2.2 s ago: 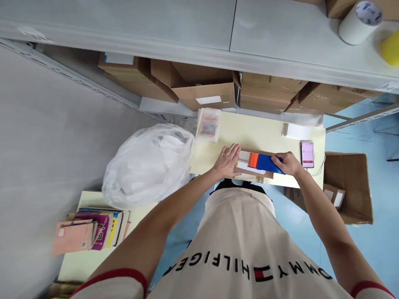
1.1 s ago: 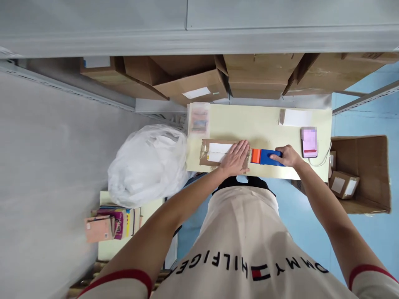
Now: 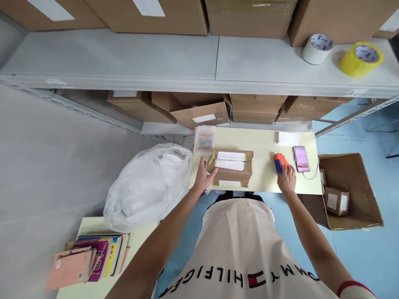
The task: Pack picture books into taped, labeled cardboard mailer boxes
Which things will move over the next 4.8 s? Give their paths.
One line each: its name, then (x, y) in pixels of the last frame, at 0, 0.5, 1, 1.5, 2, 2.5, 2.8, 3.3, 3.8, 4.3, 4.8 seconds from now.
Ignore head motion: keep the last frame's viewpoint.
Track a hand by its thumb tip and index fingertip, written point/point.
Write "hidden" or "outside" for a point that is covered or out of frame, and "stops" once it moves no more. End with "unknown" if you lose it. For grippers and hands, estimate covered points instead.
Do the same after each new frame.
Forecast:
small cardboard mailer box: (231, 167) (238, 170) (241, 164) stops
plastic-wrapped picture books: (205, 139) (205, 139) (205, 139) (205, 139) (205, 139) (205, 139) (205, 139) (205, 139) (206, 140) (197, 137) (243, 157)
left hand: (216, 168)/(203, 156) (216, 160)/(218, 153) (220, 161)/(221, 156) (227, 171)/(223, 160) (219, 159)/(216, 150) (232, 173)/(224, 154) (231, 178)/(222, 151) (214, 163)/(211, 151) (203, 146)/(200, 145) (187, 150)/(190, 143) (224, 160)/(232, 156)
right hand: (278, 174)/(282, 165) (256, 161)/(261, 154) (267, 162)/(266, 157) (268, 168)/(261, 162) (263, 165)/(267, 157) (256, 183)/(265, 159) (250, 180)/(266, 155) (255, 179)/(268, 156) unknown

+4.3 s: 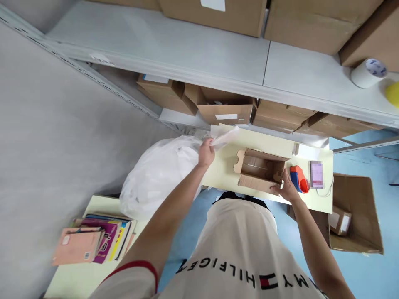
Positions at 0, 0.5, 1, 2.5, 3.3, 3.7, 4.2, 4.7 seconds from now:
blue and orange tape dispenser: (299, 179) (299, 179) (299, 179) (299, 179) (299, 179) (299, 179) (299, 176) (295, 169)
plastic-wrapped picture books: (223, 136) (270, 165) (265, 168) (262, 163) hidden hidden hidden hidden
left hand: (211, 146)/(215, 140) (251, 164)/(259, 162) (256, 170)/(260, 162) (243, 166)/(243, 157) (242, 168)/(241, 154) (246, 172)/(249, 158) (257, 181)/(261, 165) (256, 186)/(260, 170)
right hand: (270, 186)/(285, 167) (270, 183)/(282, 165) (270, 184)/(282, 164) (279, 171)/(287, 156) (277, 179)/(275, 166) (275, 174)/(279, 162) (293, 178)/(296, 175) (305, 168)/(303, 176)

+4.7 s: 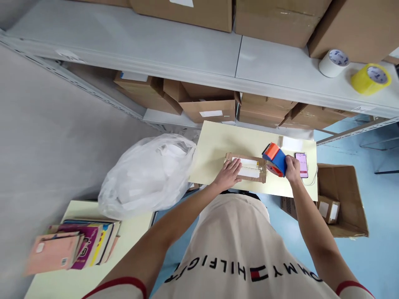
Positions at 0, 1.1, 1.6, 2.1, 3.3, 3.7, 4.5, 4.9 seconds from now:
blue and orange tape dispenser: (275, 159) (259, 167) (261, 166) (261, 164) (285, 173) (279, 171) (285, 171) (285, 173)
left hand: (240, 179)/(244, 163) (229, 159)/(230, 164) (221, 162)/(223, 165) (229, 162)/(221, 151) (260, 182)/(263, 166) (262, 188)/(264, 173) (227, 162)/(225, 155) (229, 175)/(225, 156)
right hand: (283, 156)/(283, 165) (265, 161)/(273, 169) (266, 161)/(274, 168) (266, 161)/(274, 169) (282, 172)/(290, 177) (274, 169)/(279, 172) (282, 180)/(284, 174) (254, 178)/(261, 165)

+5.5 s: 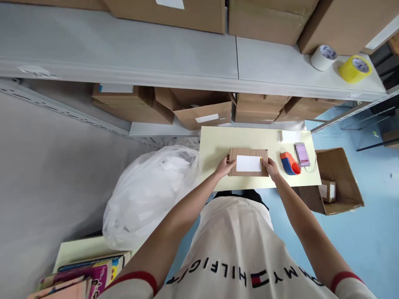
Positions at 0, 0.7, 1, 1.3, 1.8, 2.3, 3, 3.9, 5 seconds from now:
small cardboard mailer box: (248, 163) (243, 164) (242, 166) (242, 166) (242, 166) (242, 166) (244, 166) (246, 163) (240, 160)
blue and orange tape dispenser: (289, 164) (286, 165) (288, 168) (286, 175) (279, 182) (277, 185) (266, 189) (263, 163) (263, 172)
left hand: (236, 162)/(233, 156) (265, 170)/(265, 158) (283, 156)/(279, 149) (295, 165)/(289, 165) (287, 165)/(281, 170) (269, 165)/(267, 164) (257, 163)/(256, 163) (257, 154)/(253, 148) (242, 147)/(233, 137)
right hand: (262, 159)/(260, 159) (283, 169)/(285, 168) (292, 173)/(287, 172) (292, 181)/(284, 179) (284, 189)/(276, 187) (281, 183)/(272, 192) (267, 187)/(261, 198) (264, 167)/(262, 160) (265, 181)/(265, 168)

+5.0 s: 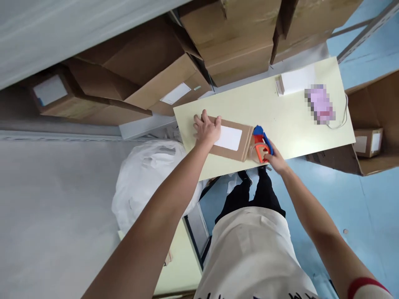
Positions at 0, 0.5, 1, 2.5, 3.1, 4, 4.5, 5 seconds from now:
small cardboard mailer box: (226, 138) (221, 132) (221, 131) (228, 140) (219, 141) stops
blue and orange tape dispenser: (261, 145) (266, 142) (259, 174) (263, 149) (265, 190) (273, 150) (276, 133) (280, 125)
left hand: (222, 119)/(209, 108) (245, 130)/(238, 108) (245, 128)/(235, 106) (231, 137)/(212, 119) (243, 134)/(233, 116) (214, 158)/(202, 142) (212, 155)/(206, 140) (219, 163)/(208, 143)
right hand: (264, 157)/(264, 138) (271, 154)/(265, 135) (263, 183)/(261, 163) (268, 158)/(264, 141) (274, 188)/(262, 177) (285, 166)/(278, 141) (287, 148)/(282, 131) (286, 140)/(277, 135)

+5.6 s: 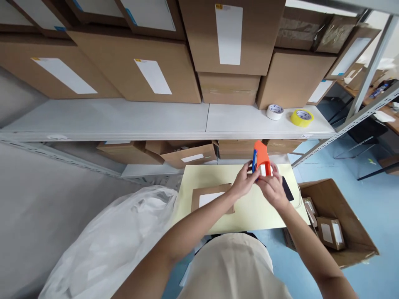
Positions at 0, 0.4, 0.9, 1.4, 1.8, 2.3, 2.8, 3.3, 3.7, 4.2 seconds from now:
small cardboard mailer box: (213, 200) (213, 200) (213, 200) (213, 200) (215, 203) (234, 202) (237, 192) stops
blue and orange tape dispenser: (261, 159) (260, 117) (258, 119) stops
left hand: (261, 170)/(257, 161) (260, 119)/(257, 119) (243, 139)/(240, 130) (202, 227)/(192, 208) (202, 219)/(200, 205) (220, 200)/(219, 199) (221, 191)/(217, 185) (224, 188)/(219, 182) (249, 173)/(248, 169) (265, 169)/(261, 172)
right hand: (258, 185)/(253, 183) (264, 129)/(264, 126) (262, 143)/(270, 130) (236, 199)/(237, 186) (235, 215)/(233, 202) (253, 199)/(253, 201) (258, 196)/(256, 192) (275, 190)/(277, 187) (270, 177)/(268, 171) (270, 174)/(267, 174)

